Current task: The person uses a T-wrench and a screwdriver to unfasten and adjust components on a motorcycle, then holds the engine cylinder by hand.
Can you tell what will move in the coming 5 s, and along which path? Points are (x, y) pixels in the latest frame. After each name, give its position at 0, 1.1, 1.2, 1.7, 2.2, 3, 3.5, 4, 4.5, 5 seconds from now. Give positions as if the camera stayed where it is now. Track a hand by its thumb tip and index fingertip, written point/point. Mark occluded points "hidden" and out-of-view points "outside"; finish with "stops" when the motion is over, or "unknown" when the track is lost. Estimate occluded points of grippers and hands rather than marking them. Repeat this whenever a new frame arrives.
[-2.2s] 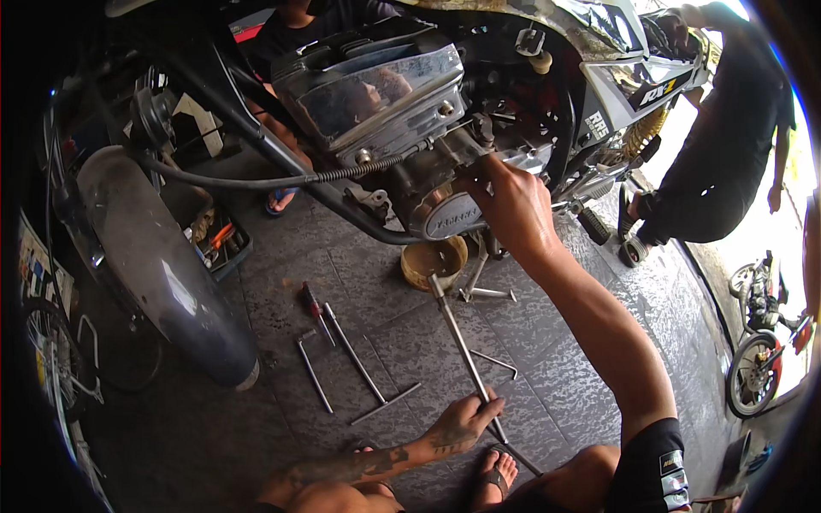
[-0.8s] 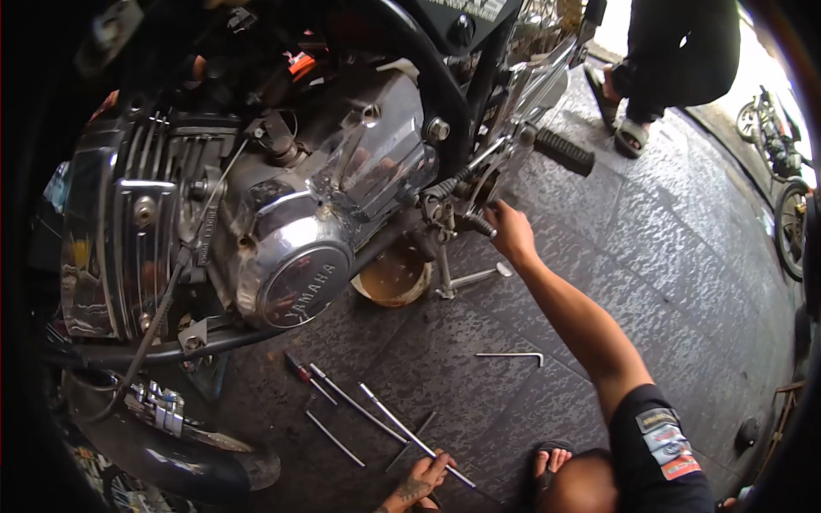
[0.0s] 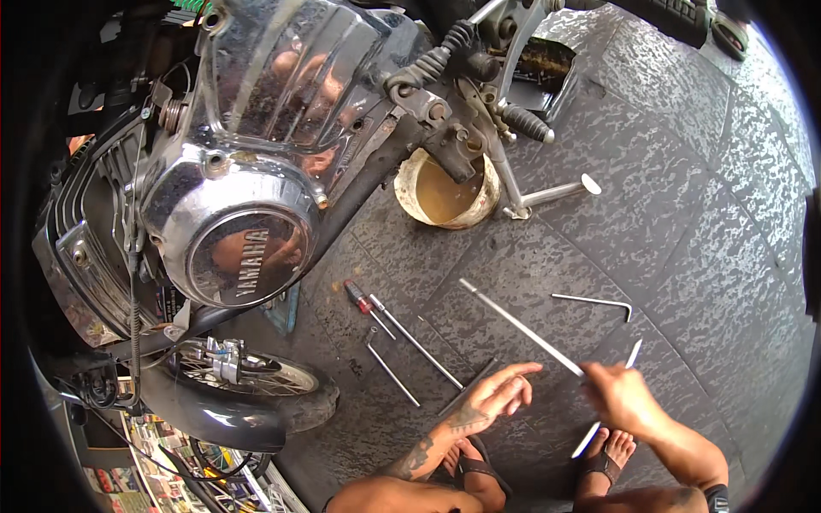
steel T-handle socket wrench: (536, 339) (614, 252) (607, 253) (566, 255) (558, 258) (569, 250) (569, 250) (571, 243) (466, 279) (428, 316)
L-shaped hex key: (597, 301) (597, 301) (597, 301) (597, 301) (597, 301) (597, 301) (593, 296) (596, 244) (474, 309) (433, 334)
left hand: (518, 379)/(536, 367) (505, 425)/(510, 418) (509, 444)/(513, 436) (518, 462)/(516, 459) (511, 466)/(514, 458) (518, 452)/(516, 448) (515, 448)/(515, 444) (515, 452)/(516, 446) (512, 450)/(511, 446) (492, 456)/(492, 453)
right hand: (589, 391)/(587, 373) (673, 262)/(664, 248) (669, 258)/(659, 245) (624, 253)/(610, 242) (623, 254)/(605, 245) (630, 279)/(634, 275) (615, 295)/(618, 287) (615, 246)/(617, 227) (495, 310)/(502, 300) (449, 337)/(446, 320)

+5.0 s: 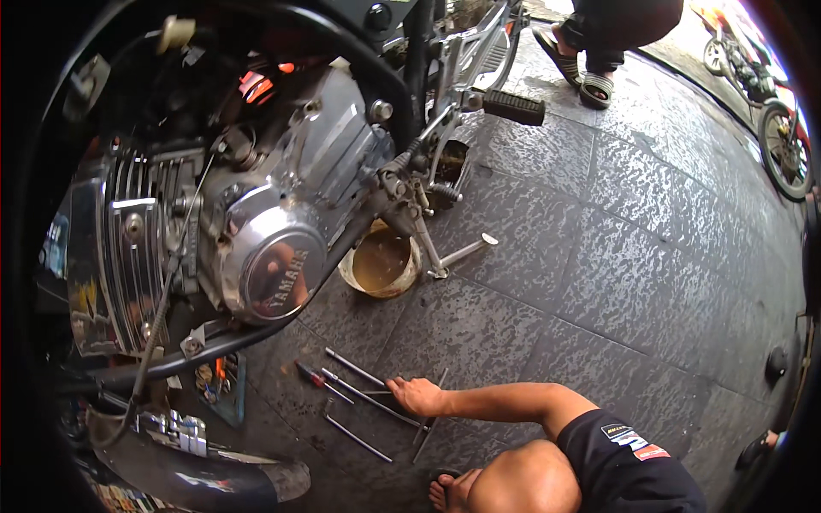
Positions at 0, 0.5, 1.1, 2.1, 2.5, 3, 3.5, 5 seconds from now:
left hand: (475, 483)/(474, 480) (489, 477)/(486, 473) (483, 478)/(477, 465) (502, 483)/(496, 478) (456, 455)/(456, 453) (397, 441)/(399, 439) (393, 414)/(394, 422) (291, 369)/(278, 370)
right hand: (398, 392)/(391, 380) (408, 408)/(397, 399) (472, 408)/(466, 402) (530, 373)/(536, 367) (534, 383)/(537, 373) (456, 369)/(458, 365) (457, 384)/(462, 378) (461, 378)/(447, 359)

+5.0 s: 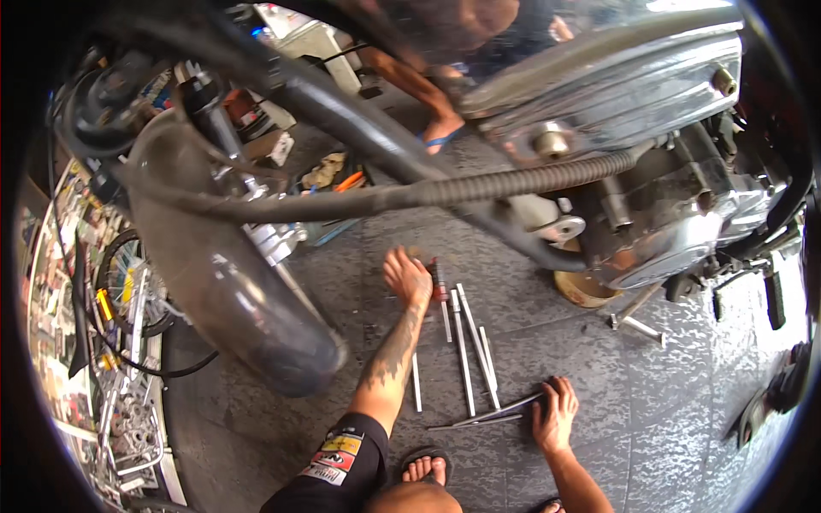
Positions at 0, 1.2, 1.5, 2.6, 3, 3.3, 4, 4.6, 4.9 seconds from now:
long steel T-handle socket wrench: hidden hidden hidden hidden (445, 315) (533, 344) (582, 272) stops
dark blue plastic tool tray: (331, 192) (342, 249) (340, 252) (357, 247) stops
left hand: (413, 262)/(401, 251) (386, 237)/(375, 235) (364, 248)/(349, 248) (341, 258)/(348, 267) (370, 350)/(376, 372) (404, 326)/(414, 352) (477, 261)/(463, 290) (472, 255)/(473, 275) (469, 252)/(471, 276)
right hand: (537, 406)/(547, 385) (549, 401)/(553, 388) (540, 402)/(542, 390) (533, 398)/(537, 385) (540, 392)/(546, 380) (627, 341)/(599, 315) (657, 266)/(635, 254) stops

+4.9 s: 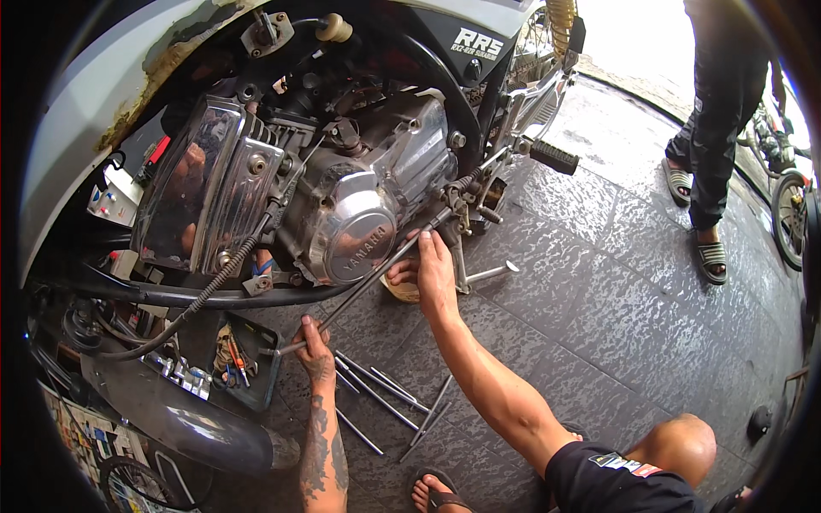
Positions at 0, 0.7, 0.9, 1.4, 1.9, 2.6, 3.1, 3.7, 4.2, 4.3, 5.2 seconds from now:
left hand: (304, 318)/(323, 333) (308, 319)/(319, 340) (302, 315)/(320, 342) (306, 351)/(306, 338) (240, 321)/(277, 334) (284, 350)/(266, 332) (309, 338)/(305, 338) (312, 335)/(312, 337) (304, 339)/(300, 335) (317, 338)/(302, 338) (332, 325)/(302, 341)
right hand: (427, 231)/(411, 237) (434, 233)/(414, 238) (393, 305)/(388, 294) (291, 340)/(293, 333) (302, 344)/(313, 347) (316, 352)/(320, 353) (331, 308)/(327, 329) (336, 305)/(333, 330) (327, 300)/(330, 330) (329, 317)/(335, 333) (306, 394)/(299, 376)

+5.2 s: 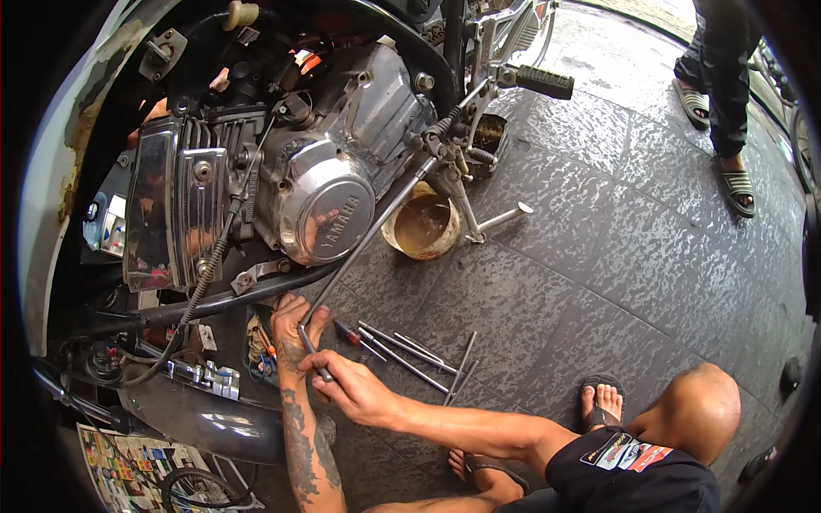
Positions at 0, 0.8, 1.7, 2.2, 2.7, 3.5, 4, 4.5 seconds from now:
long steel T-handle socket wrench: (367, 239) (383, 240) (373, 247) stops
left hand: (333, 304)/(307, 325) (311, 305)/(325, 342) (317, 308)/(324, 347) (313, 316)/(327, 347) (334, 311)/(322, 323) (318, 316)/(335, 356) (347, 323)/(334, 327) (311, 311)/(328, 353)
right hand: (314, 381)/(305, 363) (356, 278)/(357, 270) (410, 180)/(398, 196) (409, 187)/(394, 202) (420, 176)/(396, 190) (412, 183)/(401, 201) (420, 181)/(397, 190) (412, 176)/(405, 196)

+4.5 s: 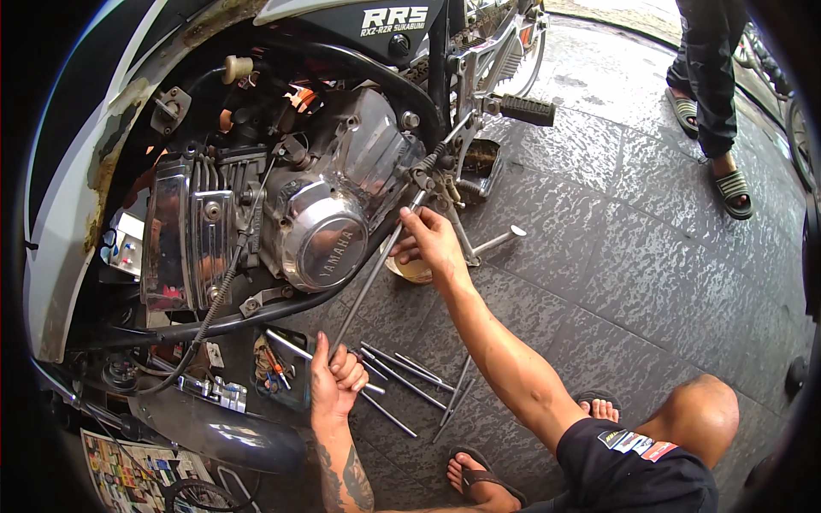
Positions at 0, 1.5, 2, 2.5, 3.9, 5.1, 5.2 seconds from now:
left hand: (316, 330)/(331, 369) (303, 333)/(348, 354) (367, 354)/(345, 346) (324, 376)/(304, 361) (310, 336)/(355, 347) (350, 362)/(320, 355) (350, 353)/(344, 354)
right hand: (406, 206)/(401, 224) (415, 194)/(402, 213) (413, 194)/(404, 211) (414, 191)/(403, 208) (415, 181)/(404, 195) (413, 187)/(403, 206) (416, 184)/(405, 204)

